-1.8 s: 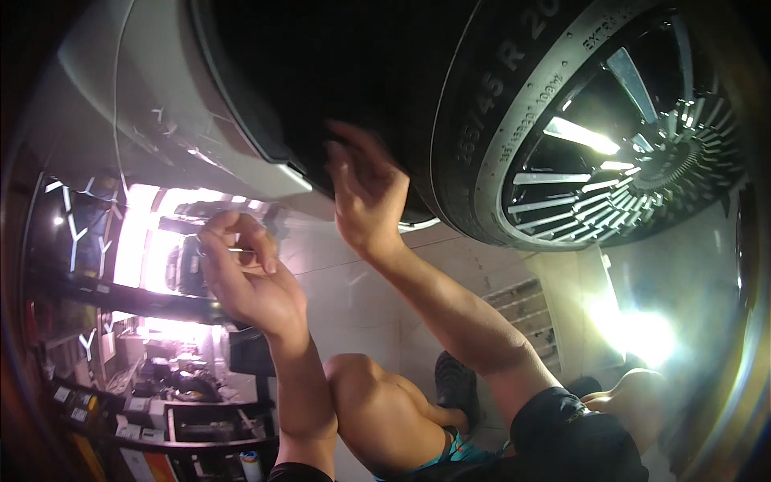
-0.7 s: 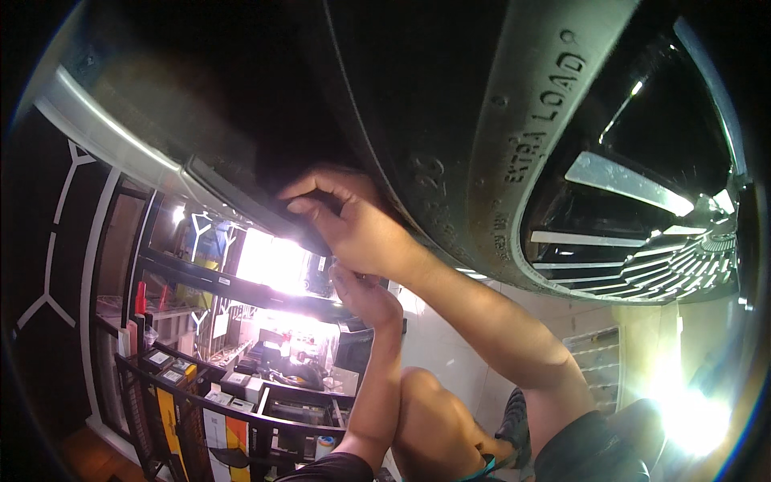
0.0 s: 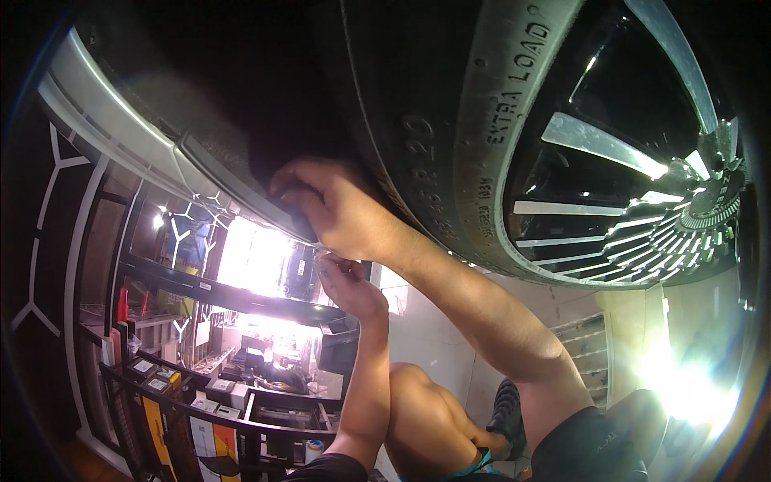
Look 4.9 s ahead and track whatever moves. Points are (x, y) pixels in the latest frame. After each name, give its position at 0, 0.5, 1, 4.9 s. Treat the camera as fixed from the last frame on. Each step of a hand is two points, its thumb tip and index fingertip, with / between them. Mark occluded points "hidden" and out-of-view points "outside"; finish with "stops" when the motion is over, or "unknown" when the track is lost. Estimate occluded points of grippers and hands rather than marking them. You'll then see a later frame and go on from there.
right hand: (293, 195)/(280, 193) (295, 201)/(283, 196) (291, 194)/(287, 190) (522, 307)/(508, 288)

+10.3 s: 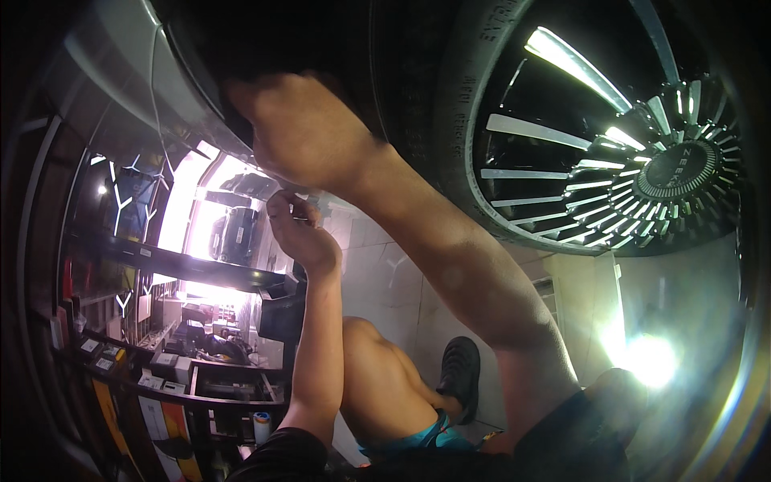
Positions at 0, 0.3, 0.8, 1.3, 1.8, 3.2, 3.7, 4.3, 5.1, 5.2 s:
small L-shaped metal hex key: (300, 219) (294, 218) (277, 215) (282, 143) hidden (309, 77) (309, 79) (309, 80) hidden hidden
left hand: (276, 198)/(296, 197) (280, 197)/(296, 197) (206, 248)/(243, 169) (230, 202)/(251, 147) (259, 175)/(233, 128) (283, 142)/(267, 98) (320, 86)/(311, 72) (295, 64)/(290, 72) (308, 74)/(306, 64) (308, 75)/(305, 65)
right hand: (267, 132)/(250, 110) (270, 136)/(255, 115) (309, 189)/(301, 198) (281, 141)/(265, 160) (266, 188)/(253, 163) (278, 91)/(269, 91) (265, 121)/(279, 104) (279, 90)/(270, 91) (273, 120)/(271, 107) (273, 117)/(271, 106)

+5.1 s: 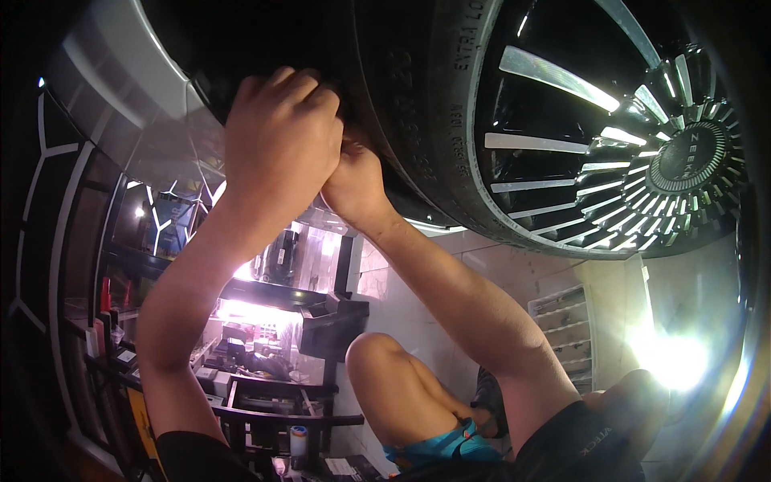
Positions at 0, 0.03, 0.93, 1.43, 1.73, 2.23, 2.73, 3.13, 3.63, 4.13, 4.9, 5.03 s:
small L-shaped metal hex key: hidden hidden hidden (295, 117) (281, 142) (283, 148) (279, 141) (272, 144) (274, 129) (273, 135) (272, 144) (272, 146)
left hand: (326, 110)/(322, 101) (326, 111)/(322, 102) (314, 93)/(306, 78) (134, 190)/(133, 167) (288, 256)/(280, 248) (350, 227)/(325, 219) (355, 228)/(330, 218) (363, 229)/(332, 214) (366, 230)/(333, 215) (364, 226)/(333, 213) (361, 227)/(328, 216) (359, 226)/(327, 217)
right hand: (301, 151)/(299, 139) (301, 149)/(298, 138) (296, 124)/(285, 119) (315, 130)/(301, 116) (305, 142)/(290, 135) (291, 143)/(286, 138) (291, 143)/(285, 137) (291, 146)/(277, 141) (296, 158)/(272, 150) (279, 158)/(274, 143) (285, 148)/(269, 140) (286, 149)/(271, 143)

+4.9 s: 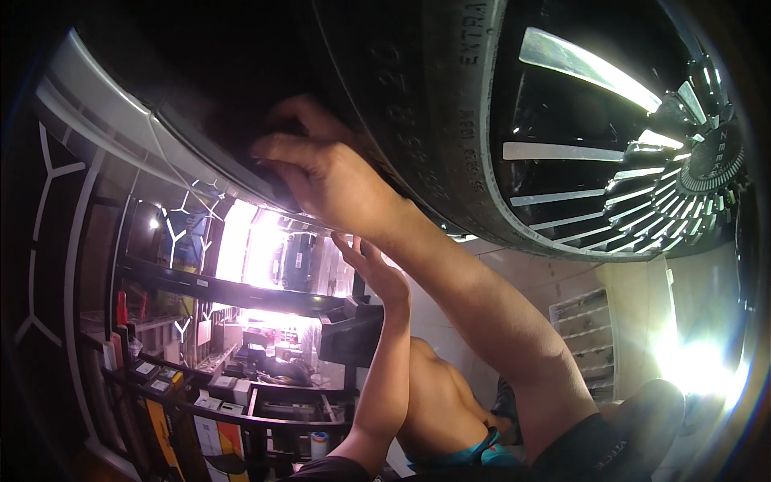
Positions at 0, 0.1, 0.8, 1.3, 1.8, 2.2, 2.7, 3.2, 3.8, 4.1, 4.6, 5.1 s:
right hand: (278, 166)/(259, 159) (279, 166)/(262, 162) (284, 159)/(259, 160) (283, 164)/(266, 166) (287, 164)/(263, 159) (282, 160)/(263, 157) (274, 170)/(276, 161) (274, 166)/(278, 163) (283, 158)/(263, 155) (286, 166)/(266, 162) (281, 169)/(261, 161) (279, 161)/(268, 154)

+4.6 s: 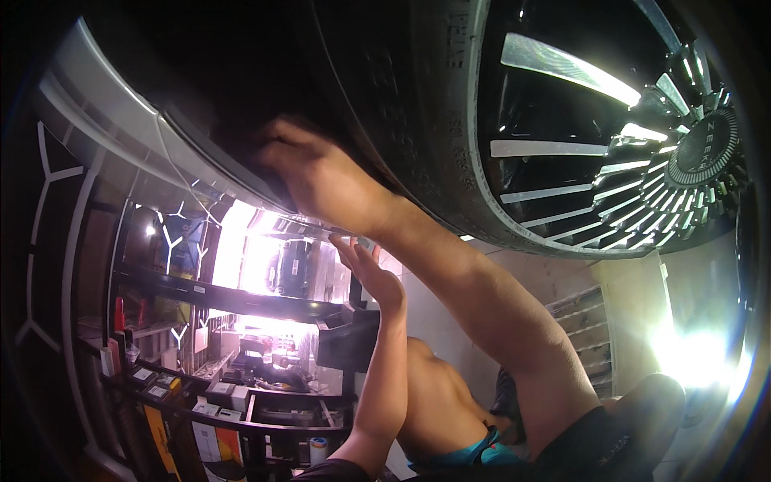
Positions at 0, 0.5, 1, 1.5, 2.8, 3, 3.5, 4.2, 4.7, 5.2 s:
right hand: (279, 171)/(260, 164) (277, 164)/(267, 157) (280, 162)/(281, 165) (278, 160)/(271, 153) (276, 169)/(257, 164) (279, 167)/(259, 159) (276, 171)/(269, 158) (266, 164)/(265, 162) (279, 156)/(277, 145) (274, 181)/(264, 172)

